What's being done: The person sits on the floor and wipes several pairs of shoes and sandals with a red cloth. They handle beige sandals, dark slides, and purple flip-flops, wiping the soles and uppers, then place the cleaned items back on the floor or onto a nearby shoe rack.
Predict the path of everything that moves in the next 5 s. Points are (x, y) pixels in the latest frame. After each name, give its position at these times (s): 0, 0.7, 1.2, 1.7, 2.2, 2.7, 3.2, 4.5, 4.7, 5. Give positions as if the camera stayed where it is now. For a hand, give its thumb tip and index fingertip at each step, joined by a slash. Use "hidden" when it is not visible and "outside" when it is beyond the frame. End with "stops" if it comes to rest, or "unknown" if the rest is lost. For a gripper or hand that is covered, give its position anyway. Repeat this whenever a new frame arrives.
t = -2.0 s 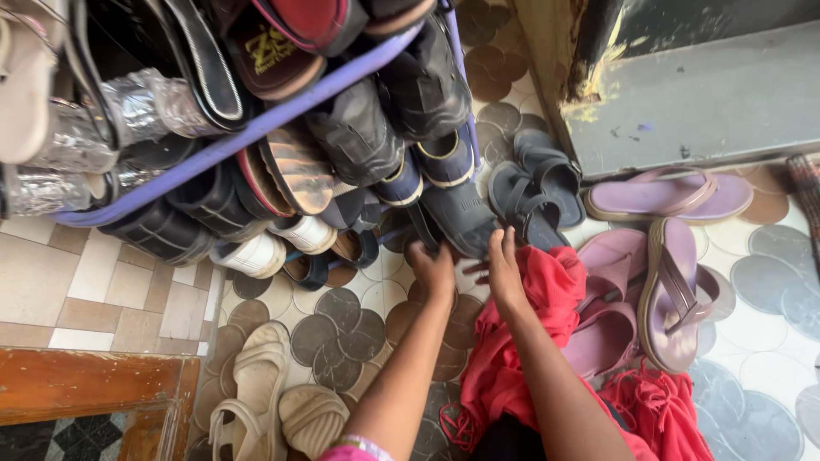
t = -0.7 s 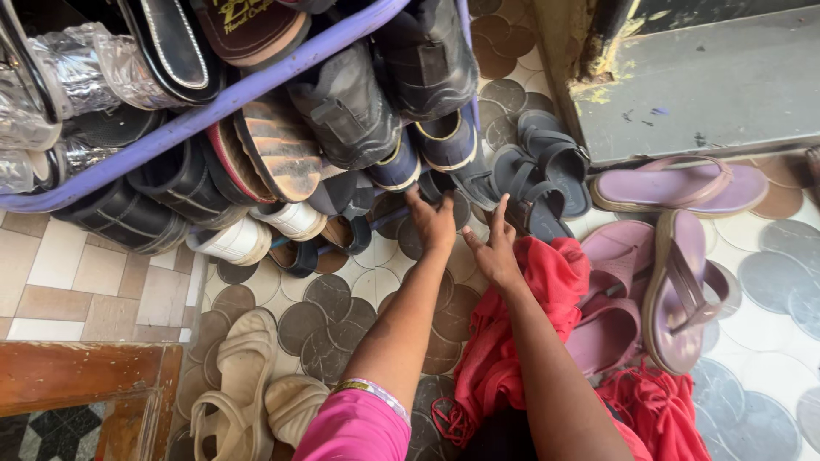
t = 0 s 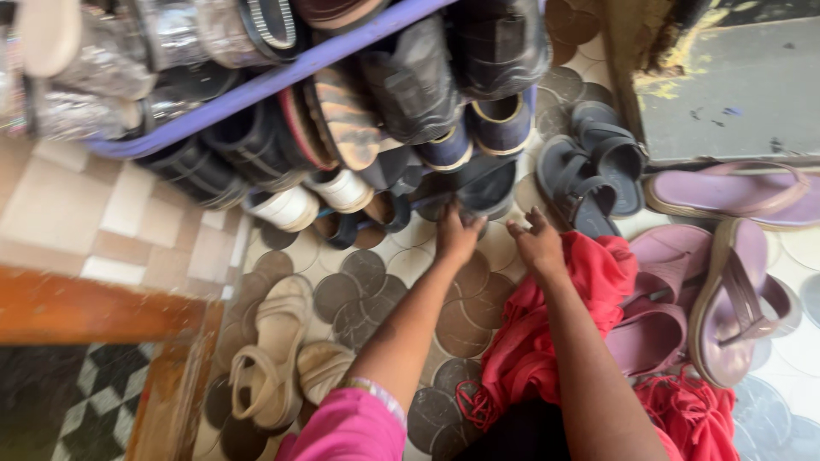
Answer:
beige sandal: (325, 369) (325, 369) (325, 369) (332, 390) (394, 348) (446, 222) (459, 204) (439, 188) (437, 182) (448, 180)
beige sandal: (273, 352) (273, 352) (276, 343) (293, 319) (263, 353) (276, 339) (276, 339) (280, 340) (279, 334) (279, 328)
dark slide: (487, 186) (505, 181) (517, 175) stops
left hand: (485, 218)/(459, 191) (345, 382)/(344, 354) (254, 356)/(245, 333) (273, 338)/(241, 326) (306, 375)/(300, 353) (316, 354)/(311, 332) (318, 349)/(313, 329) (322, 346)/(317, 326) (320, 344)/(315, 325) (288, 329)/(234, 307)
right hand: (510, 221)/(538, 205) (521, 187)/(521, 186) (550, 187)/(549, 194) (353, 403)/(364, 383) (426, 346)/(441, 335) (463, 204)/(479, 209) (486, 218)/(500, 217) (435, 191)/(468, 174) (438, 193)/(476, 177) (441, 202)/(486, 177)

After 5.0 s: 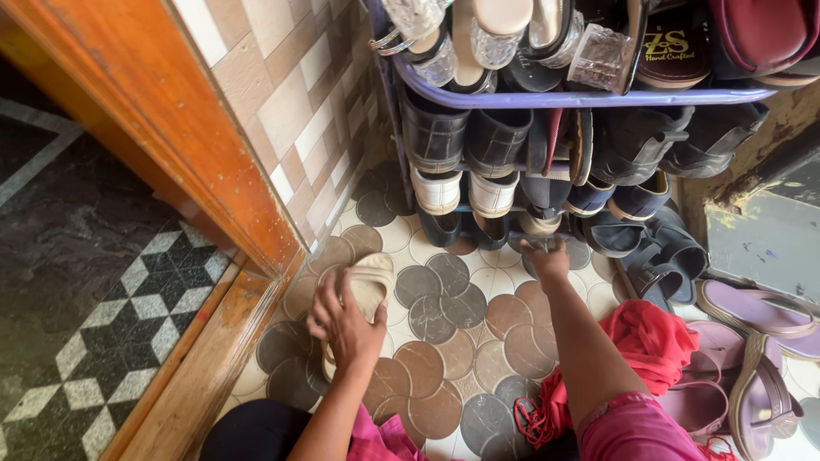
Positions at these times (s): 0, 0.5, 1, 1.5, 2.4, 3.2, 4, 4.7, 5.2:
beige sandal: (539, 224) (536, 227) (536, 227) (536, 227) (544, 229) (555, 238) stops
beige sandal: (359, 307) (384, 344) (422, 334) (583, 325) (604, 303) (566, 307) (528, 237) (545, 240) (526, 237)
black strap sandal: (489, 230) (489, 230) (489, 230) (489, 230) (489, 230) (486, 234) (472, 237) (487, 235) (484, 233)
left hand: (385, 308)/(345, 272) (388, 331)/(359, 303) (415, 334)/(381, 309) (534, 318)/(506, 300) (550, 236)/(530, 219) (487, 262)/(497, 236) (479, 263)/(480, 243) (533, 261)/(533, 218) (502, 266)/(483, 222)
right hand: (520, 241)/(557, 234) (445, 349)/(456, 327) (431, 403)/(469, 358) (539, 379)/(577, 359) (593, 366)/(582, 349) (571, 367)/(560, 351) (513, 260)/(526, 249) (515, 260)/(526, 256) (525, 260)/(528, 257)

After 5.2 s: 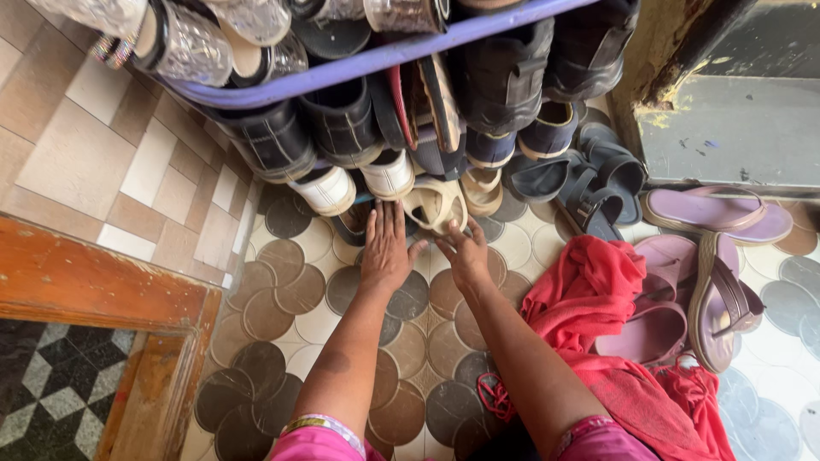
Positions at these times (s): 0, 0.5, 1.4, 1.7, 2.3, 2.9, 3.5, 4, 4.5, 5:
beige sandal: (436, 205) (435, 192) (436, 196) (436, 196) (436, 196) (432, 190) (422, 189) (424, 193) stops
black strap sandal: (352, 224) (352, 224) (352, 224) (352, 224) (347, 222) (350, 216) (348, 203) stops
left hand: (427, 238)/(394, 195) (425, 243)/(398, 200) (407, 230)/(403, 223) (397, 225)/(392, 215) (367, 242)/(347, 216) (369, 238)/(362, 214) (431, 247)/(424, 211) (423, 237)/(423, 195) (421, 244)/(426, 195) (421, 245)/(426, 194)
right hand: (455, 222)/(463, 215) (446, 191)/(449, 198) (471, 247)/(470, 239) (462, 263)/(460, 264) (397, 244)/(395, 212) (400, 228)/(399, 216) (466, 231)/(478, 216) (465, 232)/(482, 205) (493, 229)/(526, 213) (475, 221)/(533, 198)

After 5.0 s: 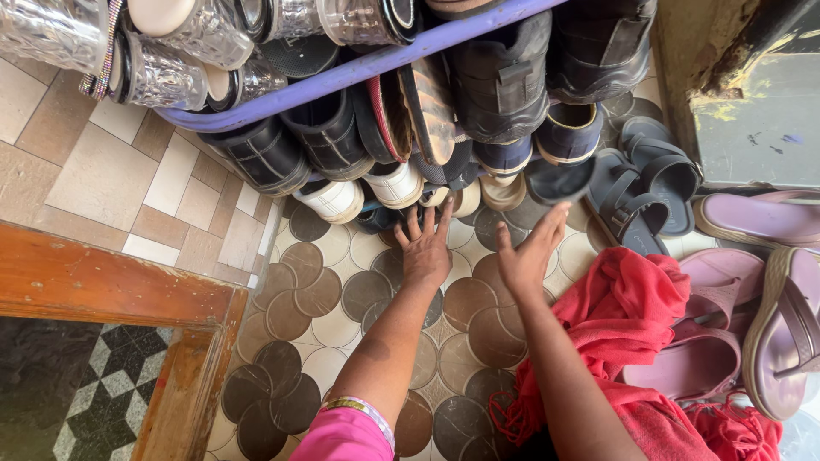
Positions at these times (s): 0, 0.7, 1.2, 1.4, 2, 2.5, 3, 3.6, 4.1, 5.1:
red cloth: (628, 314) (695, 380) (504, 415) (476, 416) (406, 407) (418, 437) outside outside (774, 435) (744, 360)
purple flip-flop: (784, 333) (784, 333) (784, 333) (784, 333) (784, 333) (784, 333) (784, 333) (784, 333) (795, 286) (473, 334)
purple flip-flop: (762, 218) (762, 218) (762, 218) (762, 218) (762, 218) (762, 218) (762, 218) (762, 218) (762, 218) outside
dark slide: (559, 179) (580, 187) stops
left hand: (446, 249)/(450, 196) (520, 343)/(519, 329) (497, 410)/(502, 389) (458, 414)/(463, 381) (407, 400)/(370, 337) outside/(425, 430) (420, 437)/(431, 417) (563, 441)/(573, 421) (483, 389)/(491, 370) (513, 429)/(521, 379)
right hand: (501, 225)/(567, 202) (672, 355)/(769, 336) outside/(517, 409) outside/(539, 400) outside/(437, 368) (487, 415)/(481, 360) outside outside (782, 360)/outside (760, 300)/outside

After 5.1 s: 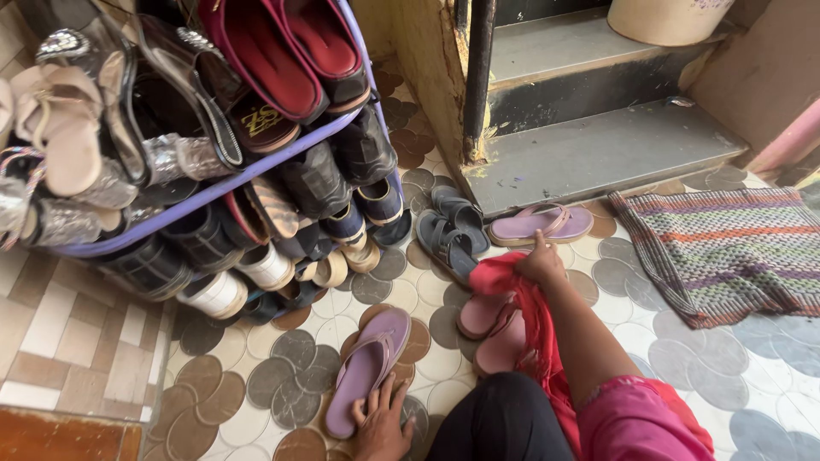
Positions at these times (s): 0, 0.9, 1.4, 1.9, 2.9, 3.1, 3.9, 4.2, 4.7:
red cloth: (532, 307) (518, 260) (406, 369) (404, 402) (341, 391) (379, 377) (454, 328) (435, 337) (436, 355)
purple flip-flop: (368, 371) (369, 376) (277, 424) (275, 441) stops
purple flip-flop: (541, 225) (542, 224) (385, 370) (372, 393) (386, 453) (383, 432) (375, 374) (368, 369) (363, 369)
left hand: (412, 424)/(405, 381) (417, 430)/(402, 374) (370, 448)/(344, 408) (353, 450)/(341, 425) (258, 369)/(262, 353) (354, 374)/(351, 365) (398, 404)/(380, 379) (384, 424)/(379, 382) (372, 430)/(372, 383)
right hand: (517, 267)/(540, 229) (522, 207)/(514, 205) (392, 328)/(391, 336) (407, 430)/(390, 390) (355, 376)/(348, 341) (389, 336)/(378, 332) (434, 311)/(443, 292) (403, 338)/(389, 310) (411, 363)/(386, 356)

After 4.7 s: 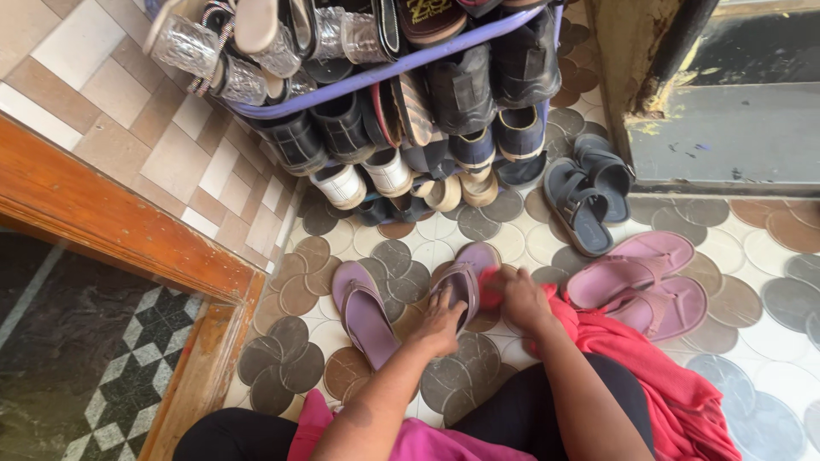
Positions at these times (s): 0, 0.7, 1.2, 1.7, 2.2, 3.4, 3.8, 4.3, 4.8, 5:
red cloth: (538, 305) (557, 283) (561, 287) (512, 317) (484, 318) (478, 312) (453, 309) (470, 287) (466, 305) (463, 315)
purple flip-flop: (459, 288) (468, 300) (465, 297) (472, 300) (465, 301) (458, 283) stops
left hand: (451, 343)/(464, 304) (448, 339)/(465, 318) (452, 335)/(465, 313) (446, 334)/(460, 294) (442, 343)/(425, 301) (457, 334)/(432, 308) (462, 337)/(439, 315) (456, 341)/(430, 306) (447, 337)/(431, 305) (435, 332)/(422, 296)
right hand: (509, 302)/(486, 286) (541, 275)/(527, 260) (539, 285)/(530, 257) (490, 318)/(484, 285) (478, 308)/(478, 279) (477, 299)/(474, 277) (442, 319)/(446, 291) (439, 286)/(449, 258) (446, 315)/(445, 287) (452, 336)/(441, 309)

